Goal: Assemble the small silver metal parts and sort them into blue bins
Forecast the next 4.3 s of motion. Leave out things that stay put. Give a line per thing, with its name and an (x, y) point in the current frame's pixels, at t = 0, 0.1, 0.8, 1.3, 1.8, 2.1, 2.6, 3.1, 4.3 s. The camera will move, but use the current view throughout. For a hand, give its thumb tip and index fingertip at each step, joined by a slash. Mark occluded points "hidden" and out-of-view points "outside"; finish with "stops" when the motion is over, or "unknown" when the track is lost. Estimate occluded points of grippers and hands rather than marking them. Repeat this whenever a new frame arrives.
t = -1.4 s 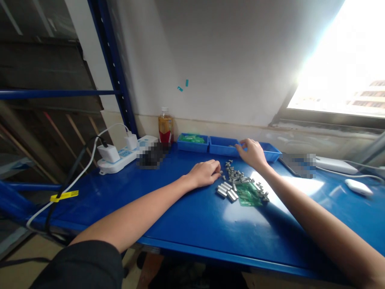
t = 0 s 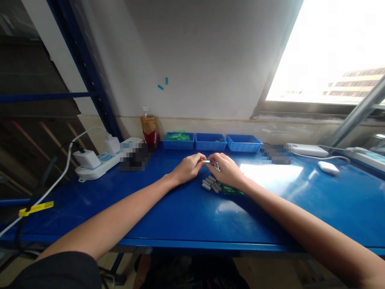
silver metal cylinder: hidden hidden (203, 173) (205, 171) (206, 164) (207, 162) hidden hidden hidden
left hand: (205, 163)/(207, 163) (205, 162)/(206, 164) (203, 167)/(205, 168) (203, 171)/(203, 172) (206, 167)/(207, 162) (205, 163)/(206, 165) (202, 173)/(202, 171) (203, 167)/(201, 167) (209, 179)/(211, 176)
right hand: (208, 165)/(208, 164) (207, 166)/(207, 162) (219, 147)/(222, 143) (207, 172)/(207, 168) (210, 165)/(213, 169) (209, 167)/(210, 165) (219, 139)/(222, 139) (205, 170)/(205, 166) (220, 138)/(223, 136)

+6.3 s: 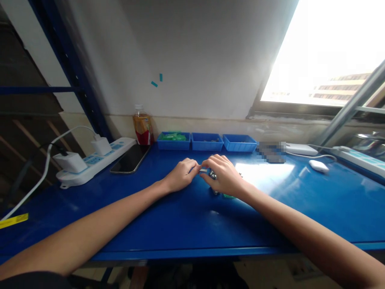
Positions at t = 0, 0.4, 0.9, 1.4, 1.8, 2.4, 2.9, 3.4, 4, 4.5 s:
silver metal cylinder: (214, 191) (214, 191) (214, 191) (209, 179) (206, 169) (205, 167) (220, 136) hidden hidden hidden
silver metal cylinder: (217, 189) (217, 189) (217, 189) (217, 189) (218, 189) (218, 190) (219, 190) (205, 168) (206, 168) (209, 160)
left hand: (201, 167)/(199, 175) (204, 174)/(204, 167) (202, 168)/(203, 172) (208, 191)/(209, 188) (204, 167)/(200, 167) (203, 166)/(203, 170) (213, 193)/(220, 188) (207, 172)/(204, 173) (207, 171)/(206, 168) (205, 168)/(206, 171)
right hand: (202, 176)/(203, 171) (207, 166)/(208, 173) (207, 164)/(208, 164) (218, 144)/(220, 140) (205, 174)/(204, 170) (205, 172)/(205, 166) (220, 137)/(222, 141) (209, 174)/(209, 169) (207, 167)/(209, 172) (211, 159)/(214, 161)

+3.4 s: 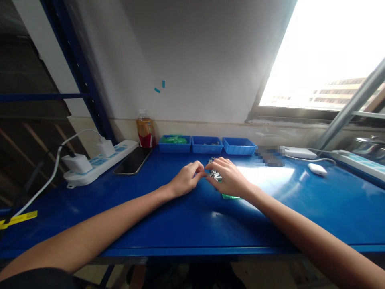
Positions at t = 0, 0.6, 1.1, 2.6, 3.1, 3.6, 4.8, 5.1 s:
silver metal cylinder: (205, 170) (206, 170) (209, 162) hidden hidden hidden hidden hidden
silver metal cylinder: hidden hidden hidden (209, 173) (208, 170) (219, 143) hidden hidden
left hand: (207, 173)/(204, 175) (207, 173)/(206, 170) (205, 170)/(206, 173) (208, 175)/(207, 178) (205, 171)/(203, 179) (209, 185)/(214, 177) (207, 173)/(205, 171) (205, 167)/(204, 173)
right hand: (209, 176)/(208, 171) (207, 169)/(209, 174) (211, 162)/(213, 163) (210, 175)/(211, 177) (208, 179)/(207, 171) (221, 144)/(222, 145) (208, 170)/(207, 174) (205, 174)/(205, 171)

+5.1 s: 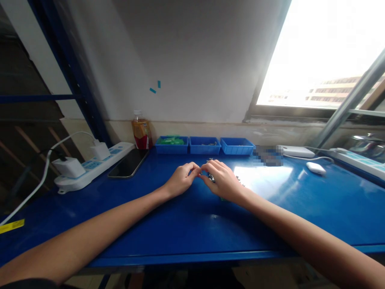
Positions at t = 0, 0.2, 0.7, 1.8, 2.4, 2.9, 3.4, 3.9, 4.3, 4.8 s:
left hand: (202, 168)/(201, 175) (203, 171)/(204, 176) (206, 188)/(207, 183) (201, 175)/(202, 171) (201, 170)/(202, 175) (205, 186)/(208, 177) (205, 185)/(207, 178) (202, 173)/(201, 175) (200, 171)/(200, 177) (200, 170)/(201, 172)
right hand: (202, 176)/(201, 172) (205, 171)/(205, 173) (225, 146)/(230, 144) (203, 175)/(204, 176) (202, 176)/(200, 174) (227, 150)/(228, 148) (211, 172)/(212, 176) (206, 167)/(204, 169) (204, 173)/(203, 173) (204, 172)/(202, 168)

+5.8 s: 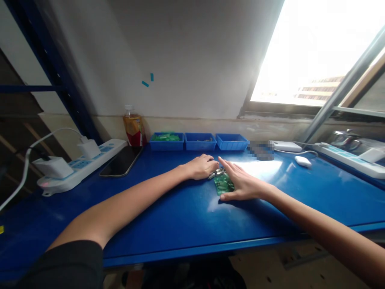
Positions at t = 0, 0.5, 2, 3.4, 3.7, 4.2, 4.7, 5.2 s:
small green plastic bag: (224, 185) (210, 177) (194, 161) hidden hidden hidden hidden hidden
pile of small silver metal parts: (217, 173) (197, 176) stops
silver metal cylinder: hidden hidden hidden hidden hidden (202, 173) (201, 177) (216, 143)
left hand: (219, 167)/(220, 166) (196, 181)/(197, 176) (190, 164)/(189, 166) (177, 157)/(181, 150) (178, 167)/(180, 168) (205, 174)/(201, 171) (203, 173)/(202, 177) (192, 147)/(190, 143)
right hand: (222, 199)/(218, 159) (201, 189)/(196, 170) (201, 181)/(199, 172) (207, 178)/(201, 170) (205, 182)/(200, 175) (206, 177)/(204, 178) (205, 177)/(202, 172) (219, 143)/(217, 144)

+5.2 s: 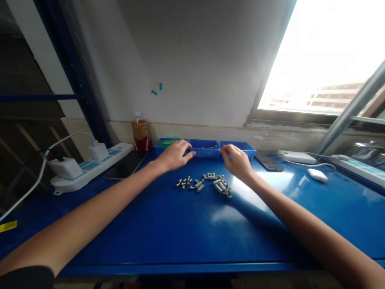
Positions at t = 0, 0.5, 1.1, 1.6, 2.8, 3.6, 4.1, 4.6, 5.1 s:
small silver screw: hidden hidden hidden hidden hidden (182, 182) (198, 184) (197, 180) (197, 181)
left hand: (195, 155)/(194, 151) (193, 146)/(187, 146) (180, 187)/(175, 184) (199, 190)/(194, 194) (200, 183)/(196, 199) (183, 181)/(183, 181) (201, 184)/(199, 179) (197, 186)/(198, 182) (197, 184)/(196, 182)
right hand: (223, 152)/(221, 153) (218, 158)/(219, 158) (202, 188)/(201, 182) (200, 193)/(197, 190) (202, 189)/(200, 189) (222, 156)/(224, 157) (200, 189)/(197, 187) (200, 179)/(204, 191) (200, 185)/(198, 184)

